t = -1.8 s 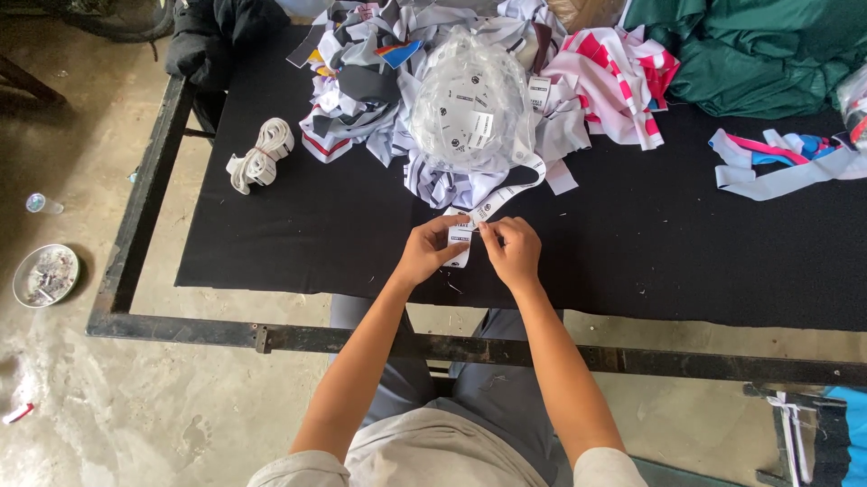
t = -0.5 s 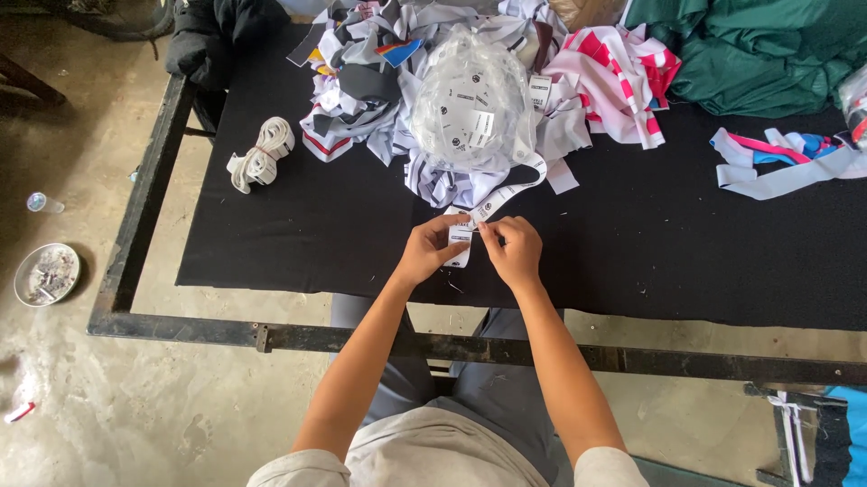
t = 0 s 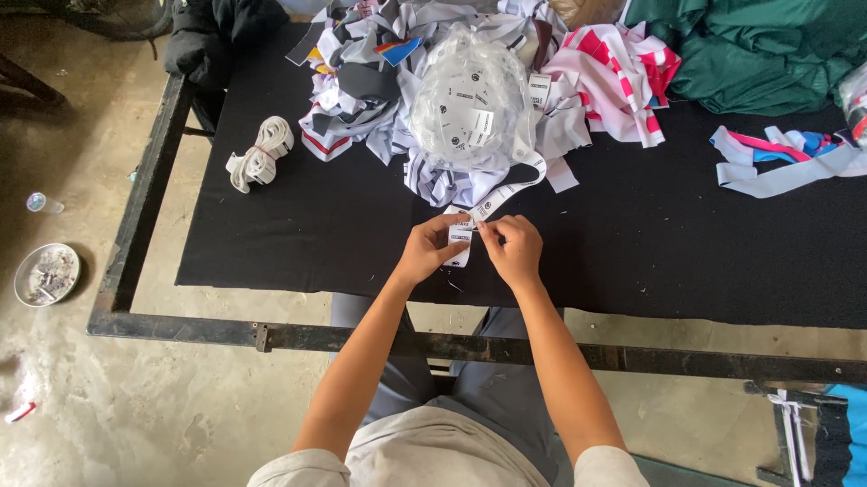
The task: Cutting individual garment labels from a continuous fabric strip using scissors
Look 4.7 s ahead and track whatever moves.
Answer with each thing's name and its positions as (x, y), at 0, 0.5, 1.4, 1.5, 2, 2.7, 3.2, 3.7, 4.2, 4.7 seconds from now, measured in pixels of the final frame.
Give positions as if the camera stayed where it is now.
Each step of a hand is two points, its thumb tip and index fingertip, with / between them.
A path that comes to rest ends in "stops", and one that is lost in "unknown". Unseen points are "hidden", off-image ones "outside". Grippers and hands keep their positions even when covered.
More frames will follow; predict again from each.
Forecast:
thread snips with red and green handle: hidden hidden hidden hidden hidden (489, 225) (490, 224) (502, 222) (503, 218) (514, 101)
single white printed label: hidden hidden hidden hidden hidden (459, 240) (458, 241) (462, 242) (470, 230) (484, 120)
right hand: (478, 222)/(487, 238) (476, 224)/(483, 238) (473, 224)/(480, 237) (473, 224)/(480, 237) (473, 225)/(482, 237) (499, 213)/(493, 232) (469, 237)/(480, 234) (478, 228)/(488, 220) (487, 221)/(491, 216) (497, 103)/(506, 110)

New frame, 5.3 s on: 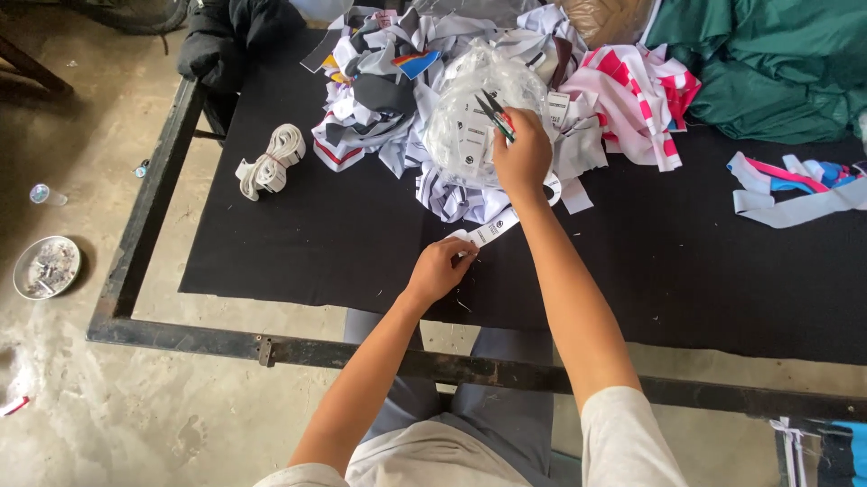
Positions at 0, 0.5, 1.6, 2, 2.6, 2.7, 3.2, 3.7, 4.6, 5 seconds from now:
thread snips with red and green handle: (497, 118) (508, 255) (517, 261) (575, 252) (582, 254) (585, 256) (590, 256) (583, 255) stops
long white printed label strip: (499, 225) (513, 221) (514, 221) (525, 232) (541, 221) (545, 221) (556, 215) (551, 215) stops
left hand: (471, 254)/(478, 250) (459, 239)/(462, 234) (465, 256)/(460, 218) (471, 278)/(483, 239) (474, 269)/(474, 247) (475, 267)/(474, 253) (487, 248)/(479, 228) (491, 269)/(480, 245) (486, 257)/(469, 233) (478, 249)/(477, 244)
right hand: (499, 130)/(504, 112) (495, 246)/(487, 225) (490, 253)/(482, 227) (554, 238)/(559, 209) (571, 232)/(592, 210) (574, 232)/(595, 209) (581, 234)/(610, 214) (573, 232)/(599, 209) (571, 233)/(594, 209) (568, 233)/(589, 209)

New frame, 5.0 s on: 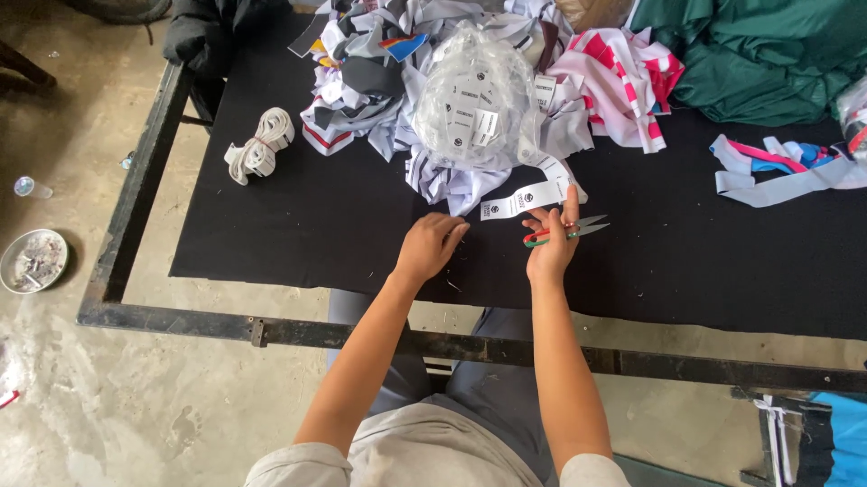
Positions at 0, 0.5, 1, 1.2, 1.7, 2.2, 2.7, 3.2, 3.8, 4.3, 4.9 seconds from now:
thread snips with red and green handle: (566, 231) (566, 231) (565, 231) (566, 231) (567, 232) (565, 232) (561, 230) (551, 229) (556, 229) (551, 228) (501, 240)
long white printed label strip: (536, 196) (537, 196) (537, 197) (537, 197) (537, 198) (535, 197) (533, 196) (502, 209) (504, 204) (499, 199) (496, 191)
left hand: (468, 227)/(467, 223) (467, 231)/(450, 256) (470, 252)/(460, 233) (467, 253)/(464, 242) (472, 224)/(462, 207) (465, 255)/(463, 245) (465, 256)/(464, 251) (477, 241)/(475, 220) (450, 228)/(450, 208) stops
right hand: (555, 211)/(575, 188) (554, 211)/(573, 187) (554, 211)/(572, 187) (554, 211)/(571, 187) (555, 211)/(573, 188) (553, 211)/(570, 186) (546, 212)/(556, 188) (531, 217)/(524, 189) (540, 213)/(547, 183) (538, 208)/(542, 185) (475, 236)/(462, 215)

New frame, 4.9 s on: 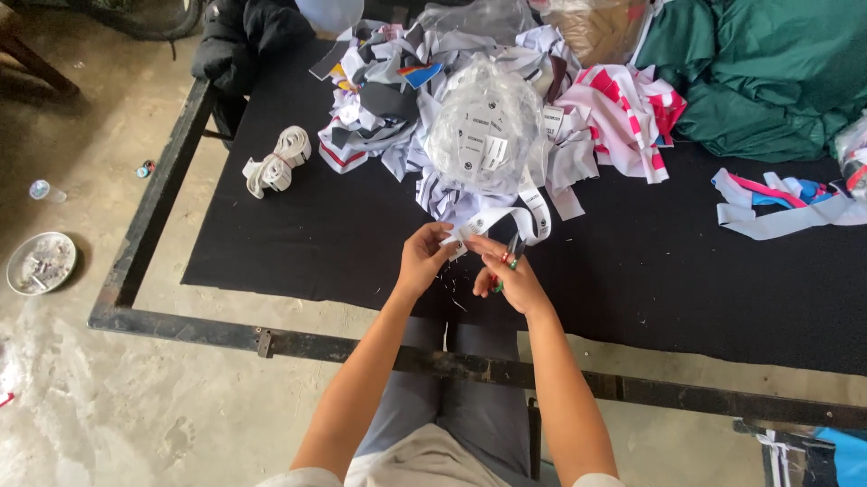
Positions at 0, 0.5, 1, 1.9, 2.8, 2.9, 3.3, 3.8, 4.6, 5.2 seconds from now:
thread snips with red and green handle: (508, 261) (506, 264) (523, 257) (517, 259) (519, 238) (513, 235) (497, 246) stops
left hand: (458, 245)/(453, 227) (457, 243)/(450, 226) (467, 260)/(467, 231) (471, 256)/(465, 230) (462, 250)/(461, 234) (460, 246)/(458, 232) (465, 245)/(465, 226) (469, 257)/(469, 235) (465, 255)/(468, 234) (463, 253)/(463, 229)
right hand: (483, 257)/(470, 236) (481, 256)/(469, 229) (502, 244)/(492, 222) (497, 251)/(487, 227) (503, 240)/(509, 227) (502, 241)/(505, 228) (489, 249)/(494, 239) (496, 243)/(495, 258) (498, 243)/(496, 258) (498, 243)/(502, 258)

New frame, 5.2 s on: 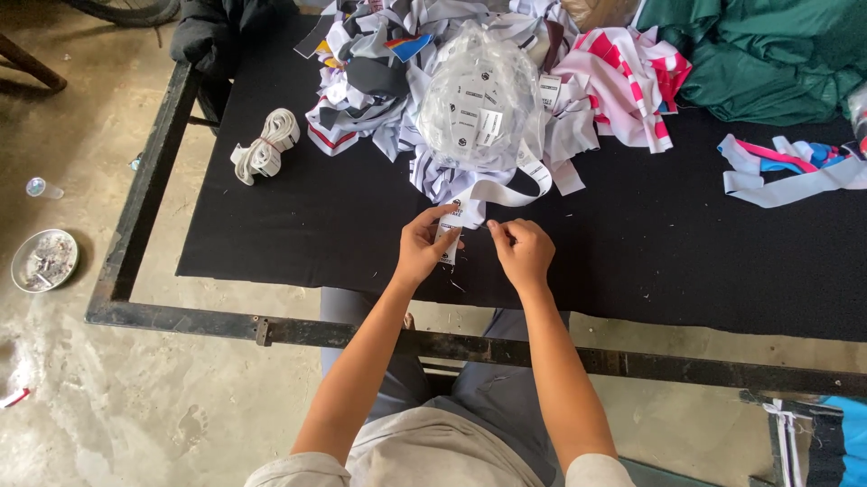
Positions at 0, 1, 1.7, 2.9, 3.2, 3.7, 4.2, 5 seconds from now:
left hand: (456, 233)/(456, 208) (471, 241)/(469, 215) stops
right hand: (492, 221)/(498, 236) (478, 225)/(484, 240) stops

